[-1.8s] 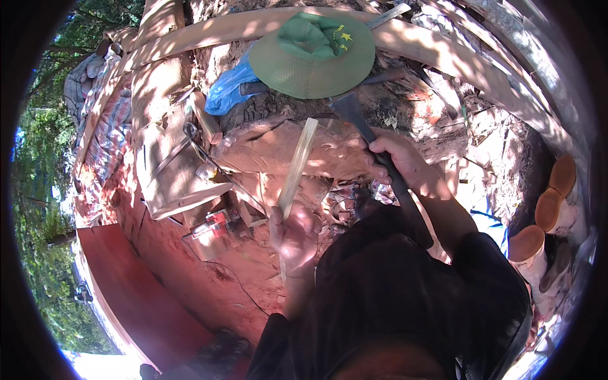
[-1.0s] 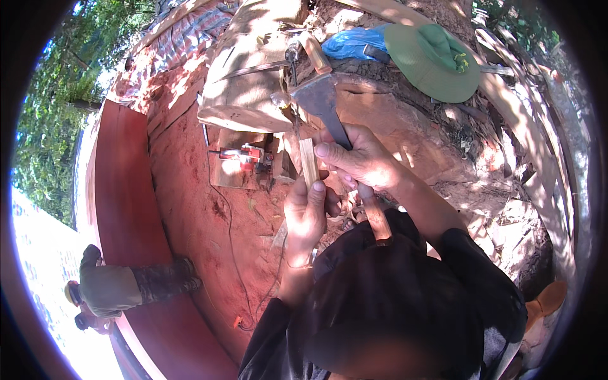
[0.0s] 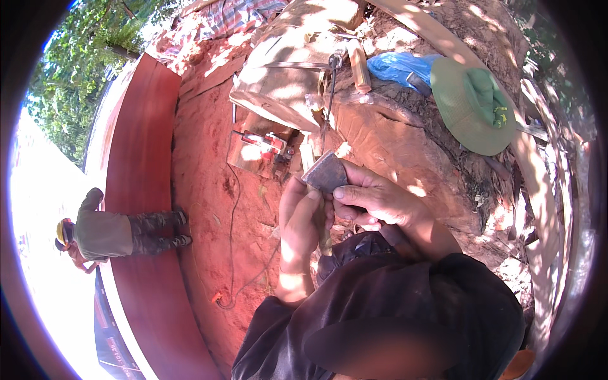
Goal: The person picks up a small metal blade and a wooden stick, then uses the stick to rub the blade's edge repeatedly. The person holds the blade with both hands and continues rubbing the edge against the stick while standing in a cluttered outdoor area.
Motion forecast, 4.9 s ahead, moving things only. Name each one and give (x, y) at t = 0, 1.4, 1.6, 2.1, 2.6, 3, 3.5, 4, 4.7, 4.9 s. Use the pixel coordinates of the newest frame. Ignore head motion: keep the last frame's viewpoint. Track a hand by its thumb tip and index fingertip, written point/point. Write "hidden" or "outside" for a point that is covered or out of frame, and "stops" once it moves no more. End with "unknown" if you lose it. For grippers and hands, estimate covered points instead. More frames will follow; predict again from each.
pale wooden stick: (322, 214) (310, 172) (308, 172) (307, 172) (322, 186) (306, 191) (298, 173) (302, 182) (298, 171) (299, 173)
wide-bladed chisel with brown handle: (359, 204) (363, 200) (357, 206) (356, 204) (360, 193) (351, 202) (349, 205) (352, 199) (348, 203) (347, 201)
left hand: (315, 187)/(321, 176) (309, 179)/(321, 186) (311, 184)/(317, 176) (313, 188)/(317, 178) (325, 182)/(330, 193) (292, 176)/(310, 174) (300, 184)/(308, 180) (313, 186)/(315, 178) (309, 188)/(313, 171) (311, 189)/(319, 174)
right hand: (337, 189)/(316, 175) (337, 184)/(321, 179) (332, 193)/(314, 180) (331, 191)/(313, 181) (337, 171)/(326, 179) (331, 184)/(316, 181) (322, 192)/(306, 183) (326, 185)/(311, 182) stops

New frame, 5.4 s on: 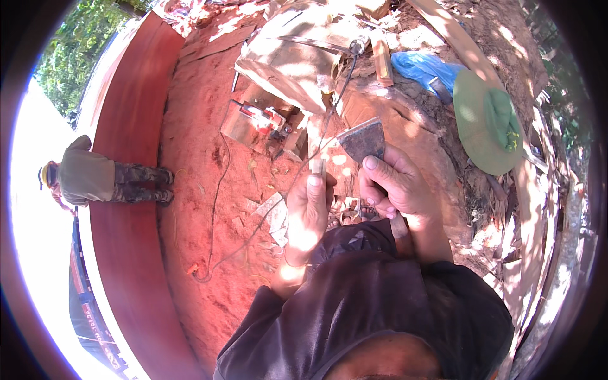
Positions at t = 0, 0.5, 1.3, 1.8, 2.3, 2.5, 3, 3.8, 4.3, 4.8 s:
pale wooden stick: (317, 169) (313, 153) (340, 173) (313, 180) (307, 190) (308, 191) (307, 193) (301, 199) (307, 208) (305, 200)
wide-bladed chisel with brown handle: (382, 185) (361, 199) (371, 184) (369, 189) (358, 196) (359, 197) (357, 201) (348, 199) (347, 200) (355, 190)
left hand: (321, 174)/(339, 179) (317, 181)/(322, 151) (336, 179)/(349, 168) (308, 156)/(320, 155) (304, 161)/(311, 155) (305, 163)/(311, 158) (309, 172)/(315, 169) (289, 164)/(305, 148) (294, 166)/(302, 156) (284, 166)/(298, 157)
right hand: (363, 160)/(344, 159) (335, 181)/(314, 166) (357, 157)/(338, 157) (357, 160)/(332, 143) (338, 176)/(315, 160) (337, 177)/(315, 163) (342, 170)/(320, 158) (325, 175)/(300, 153) (325, 176)/(299, 159) (339, 163)/(314, 144)

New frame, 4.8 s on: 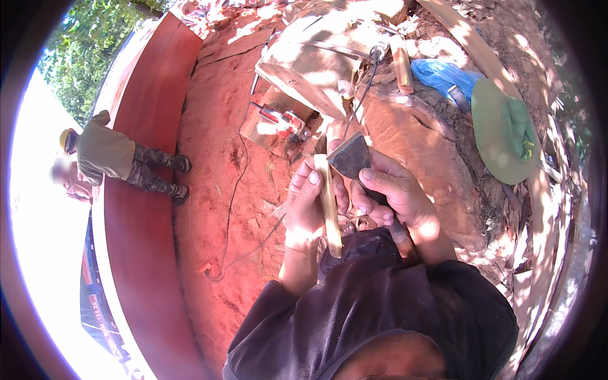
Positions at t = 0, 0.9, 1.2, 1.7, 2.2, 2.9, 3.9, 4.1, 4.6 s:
pale wooden stick: (329, 204) (322, 214) (325, 220) (318, 209) (312, 209) (319, 213) (328, 222) (326, 220) (326, 211)
wide-bladed chisel with brown handle: (377, 197) (367, 216) (372, 208) (367, 206) (355, 207) (357, 202) (357, 220) stops
left hand: (309, 171)/(323, 162) (314, 177)/(316, 171) (317, 177)/(321, 174) (314, 172)/(318, 170) (299, 169)/(309, 166) (308, 174)/(316, 172) (306, 173)/(321, 163) (305, 173)/(318, 158) (304, 178)/(314, 164)
right hand: (364, 169)/(338, 150) (348, 193)/(323, 176) (350, 186)/(325, 170) (348, 181)/(323, 168) (335, 189)/(312, 169) (340, 183)/(317, 171) (338, 192)/(315, 161) (335, 192)/(313, 169) (339, 190)/(314, 166)

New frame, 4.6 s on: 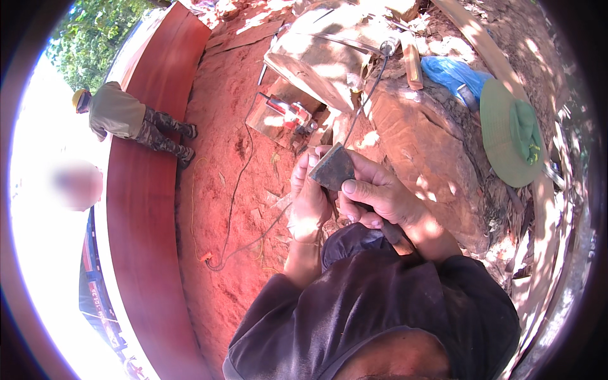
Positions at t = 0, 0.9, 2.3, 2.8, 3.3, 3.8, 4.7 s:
pale wooden stick: (332, 201) (329, 176) (344, 178) (340, 200) (338, 214) (364, 198) (341, 210)
wide-bladed chisel with brown handle: (367, 207) (349, 211) (495, 226) (506, 213) (511, 195) (515, 190) (515, 190)
left hand: (311, 167)/(321, 154) (325, 153)/(340, 161) (320, 133)/(328, 139) (313, 158)/(315, 163) (300, 183)/(305, 186) (338, 174)/(338, 181) (295, 185)/(299, 189)
right hand: (347, 180)/(322, 156) (366, 165)/(337, 144) (499, 220)/(496, 218) (511, 208)/(512, 208) (506, 192)/(504, 192) (382, 211)/(387, 188) (505, 139)/(494, 140)

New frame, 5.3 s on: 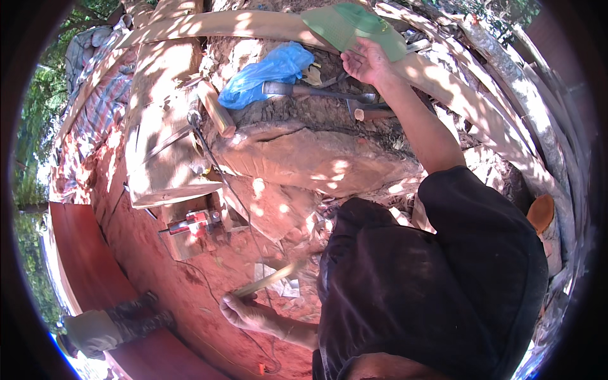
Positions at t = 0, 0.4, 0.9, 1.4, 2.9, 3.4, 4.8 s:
pale wooden stick: (268, 279) (266, 280) (268, 277) (268, 270) (267, 272) (270, 266) (254, 247)
black-handled chisel: (313, 92) (315, 90) (304, 84) (356, 78) (356, 89) stops
narrow chisel with brown handle: (400, 102) (400, 102) (400, 102) hidden hidden (418, 60) (373, 105)
left hand: (223, 296)/(230, 295) (223, 294)/(232, 294) (221, 288)/(230, 287) (223, 278)/(235, 282) (233, 280)/(242, 274) (218, 280)/(223, 272) (213, 268)/(218, 264)
right hand: (357, 39)/(352, 47) (323, 90)/(322, 84) (318, 89)/(314, 73) (371, 87)/(363, 77) (396, 100)/(392, 94) (420, 55)/(420, 52) (384, 100)/(385, 102)

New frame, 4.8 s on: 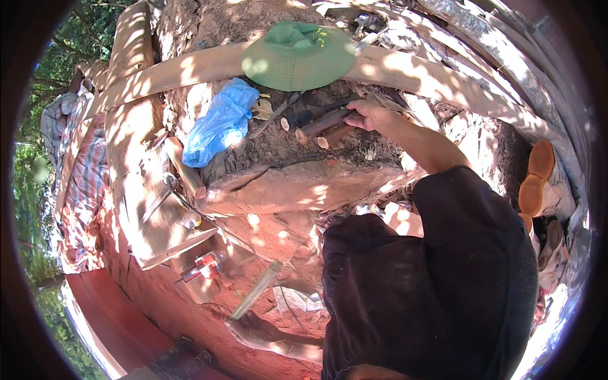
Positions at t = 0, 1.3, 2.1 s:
pale wooden stick: (256, 292) (258, 273) (263, 274)
wide-bladed chisel with brown handle: (346, 131) (383, 83) (342, 131)
left hand: (224, 320)/(228, 313) (223, 299)/(226, 292) (226, 301)/(227, 294)
right hand: (347, 106)/(349, 107) (379, 88)/(378, 76) (394, 119)/(402, 105)

